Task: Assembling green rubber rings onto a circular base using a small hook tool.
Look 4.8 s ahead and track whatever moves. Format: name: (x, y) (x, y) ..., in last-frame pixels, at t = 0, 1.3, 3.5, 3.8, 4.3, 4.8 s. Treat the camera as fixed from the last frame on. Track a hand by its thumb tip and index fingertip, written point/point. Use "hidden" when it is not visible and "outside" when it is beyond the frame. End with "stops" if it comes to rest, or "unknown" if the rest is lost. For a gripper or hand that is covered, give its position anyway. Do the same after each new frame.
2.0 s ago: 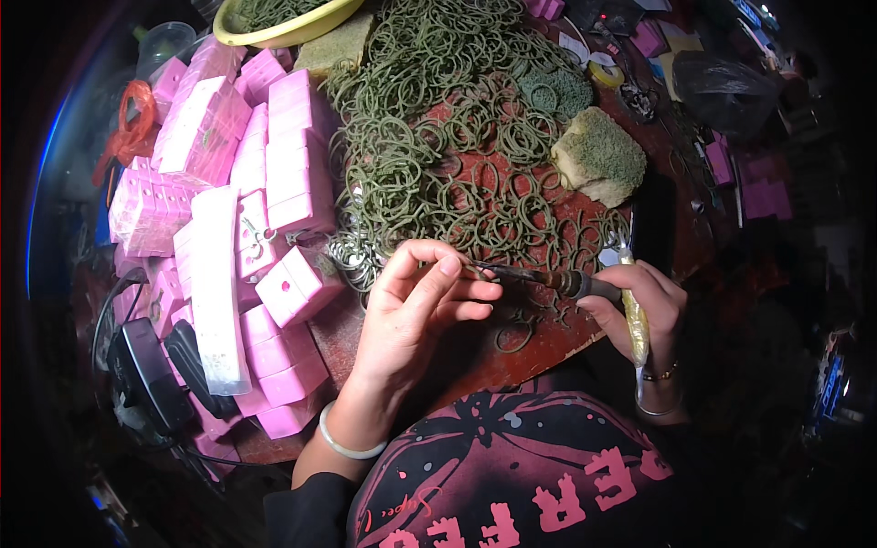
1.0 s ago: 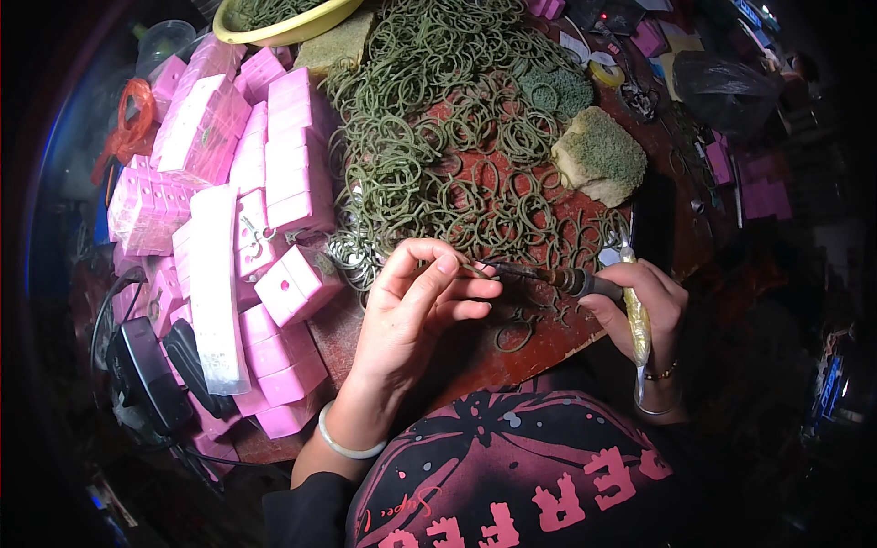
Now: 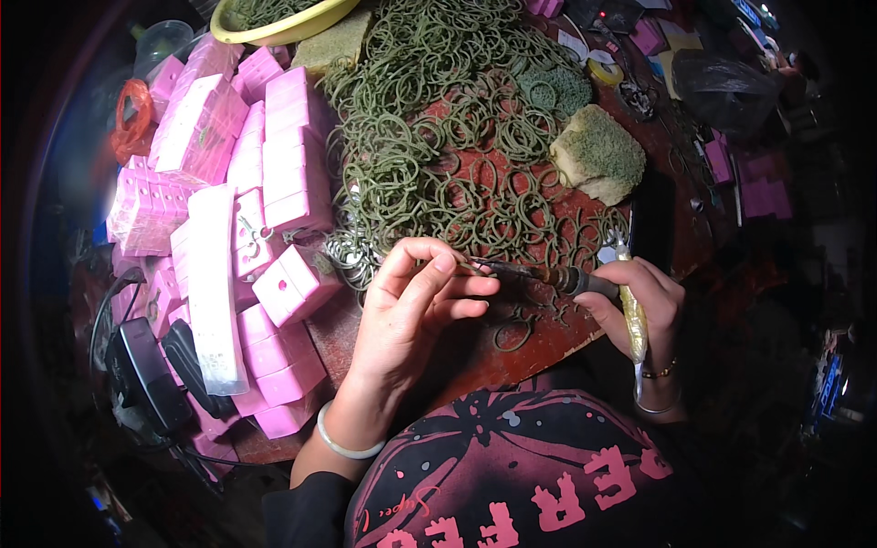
dark soldering iron: (558, 277) (665, 125) (672, 136) stops
yellow-handled craft tool: (633, 311) (690, 179) (562, 310) stops
green ring: (466, 263) (463, 270) (480, 275) stops
right hand: (580, 292)/(605, 276) (675, 159)/(681, 150) (515, 288)/(520, 272) stops

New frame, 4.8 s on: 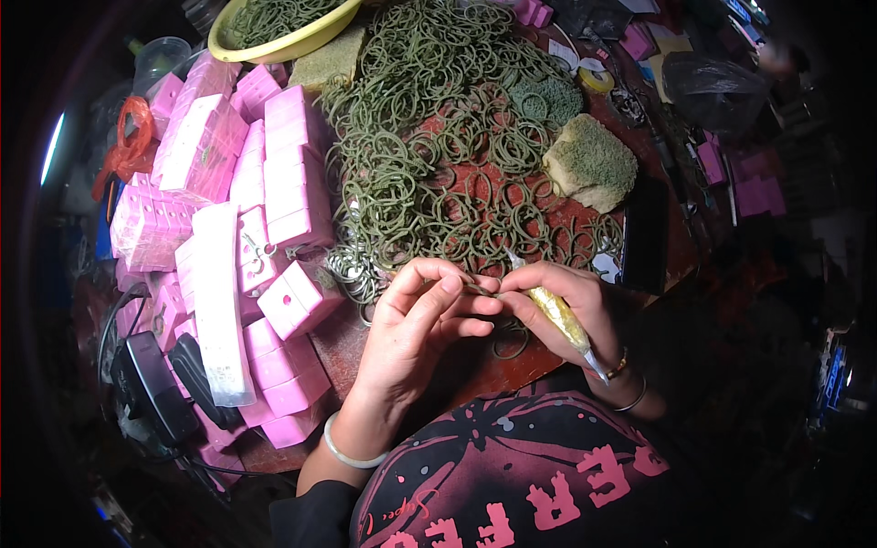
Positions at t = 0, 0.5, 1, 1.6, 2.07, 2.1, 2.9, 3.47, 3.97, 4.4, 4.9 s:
yellow-handled craft tool: (559, 315) (569, 307) (573, 303) (573, 304) (582, 288) (582, 288) (588, 295) (565, 322) (569, 317) (572, 319) (576, 320)
green ring: (478, 289) (475, 284) (474, 280) (476, 278) (492, 290) (492, 291) (504, 293) (486, 300) stops
left hand: (448, 277)/(459, 275) (437, 271)/(470, 270) (427, 265)/(472, 268) (427, 261)/(473, 253) (462, 296)/(462, 262) (464, 297)/(466, 268) (480, 317)/(479, 303) (460, 303)/(467, 301) (458, 301)/(467, 298) (460, 301)/(470, 300) (472, 307)/(472, 301)
right hand: (511, 296)/(512, 286) (511, 296)/(511, 291) (517, 290)/(512, 285) (519, 288)/(515, 283) (535, 273)/(523, 283) (535, 273)/(523, 284) (537, 276)/(520, 288) (519, 334)/(537, 294) (521, 327)/(537, 293) unknown

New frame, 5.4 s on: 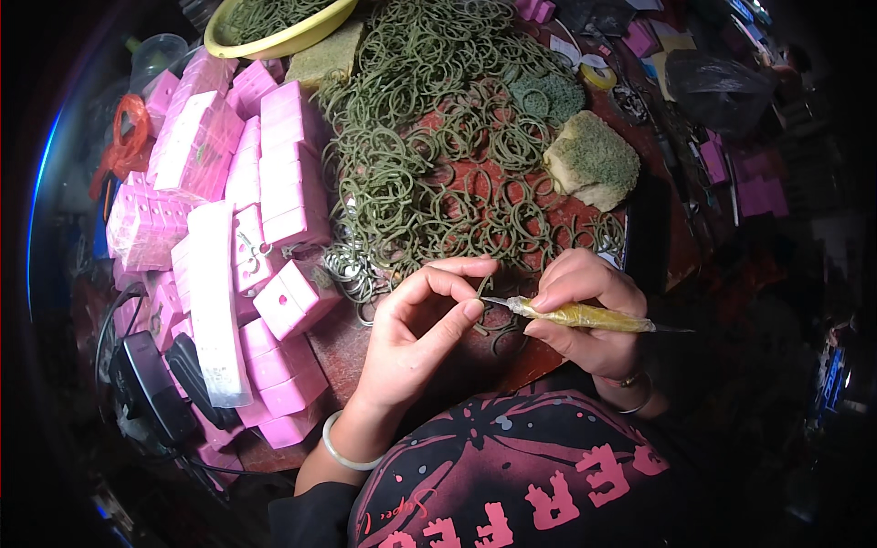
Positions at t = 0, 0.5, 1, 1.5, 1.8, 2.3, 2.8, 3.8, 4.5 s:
yellow-handled craft tool: (586, 316) (579, 311) (576, 303) (574, 301) (575, 298) (572, 296) (595, 266) (570, 263) (551, 268)
green ring: (484, 295) (485, 296) (487, 298) (486, 297) (486, 298) (483, 299) (469, 303) (463, 311) hidden
green ring: hidden hidden hidden hidden hidden hidden hidden (502, 280) (509, 309)
left hand: (476, 309)/(475, 303) (470, 307)/(469, 301) (466, 305)/(468, 299) (463, 303)/(469, 301) (461, 303)/(468, 300) (458, 304)/(466, 301) (439, 291)/(450, 292) (467, 296)/(469, 277) (475, 306)/(483, 303)
right hand: (523, 325)/(542, 300) (523, 323)/(539, 296) (528, 318)/(537, 289) (528, 317)/(535, 288) (531, 315)/(536, 285) (531, 309)/(537, 279) (571, 269)/(560, 245) (530, 273)/(532, 243) (520, 270)/(506, 249)

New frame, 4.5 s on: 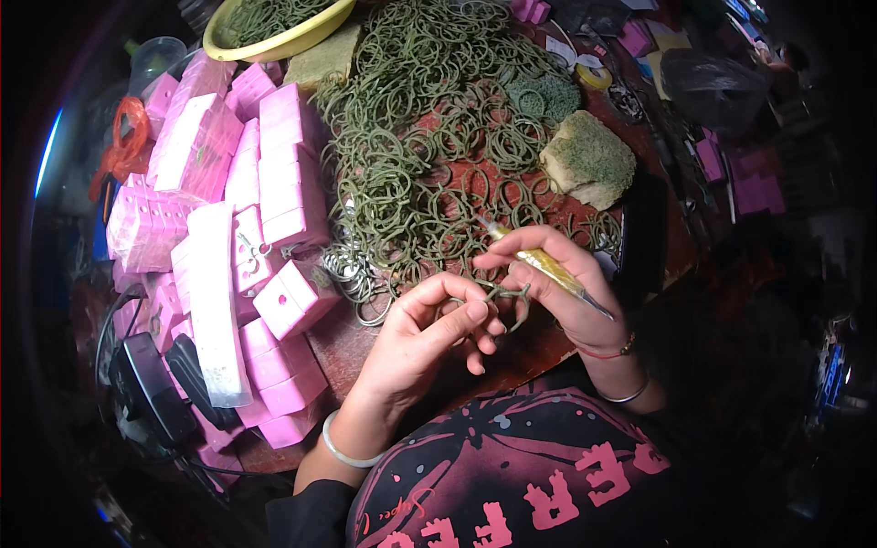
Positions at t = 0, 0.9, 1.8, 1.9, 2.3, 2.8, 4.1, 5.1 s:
dark soldering iron: (658, 140) (658, 140) (658, 140) (658, 140) (658, 140) (656, 137) (558, 279) (548, 284)
yellow-handled craft tool: (547, 266) (565, 296) (538, 303) (534, 303) (640, 248) (676, 174) (634, 289) (621, 293)
green ring: (506, 307) (490, 309) (470, 289) (469, 289) (480, 289) (471, 293) (471, 285) (472, 285)
left hand: (473, 304)/(480, 302) (467, 297)/(468, 295) (433, 274)/(461, 265) (432, 276)/(459, 267) (444, 275)/(462, 269) (435, 279)/(453, 273) stops
right hand: (517, 268)/(502, 248) (514, 300)/(531, 288) (497, 297)/(508, 292) (494, 300)/(505, 292) (601, 216)/(610, 211) (660, 158)/(672, 152) (577, 295)/(606, 268) (569, 297)/(592, 273)

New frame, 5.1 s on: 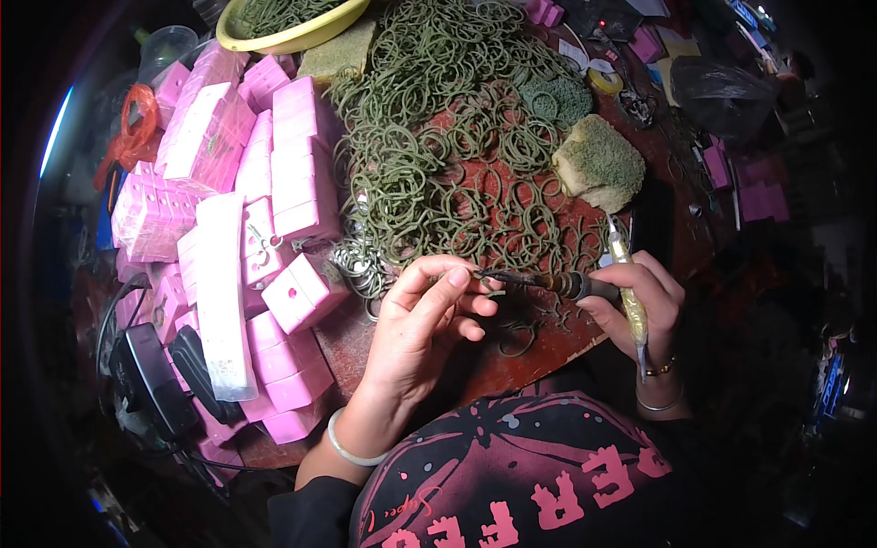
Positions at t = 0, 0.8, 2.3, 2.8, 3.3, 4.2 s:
dark soldering iron: (563, 284) (563, 284) (564, 284) (567, 284) (563, 285) (673, 134)
yellow-handled craft tool: (630, 296) (631, 296) (633, 296) (634, 297) (629, 297) (695, 182)
right hand: (580, 298)/(603, 275) (579, 300)/(604, 277) (580, 300)/(606, 277) (583, 300)/(607, 277) (578, 301)/(604, 277) (683, 165)/(687, 159)

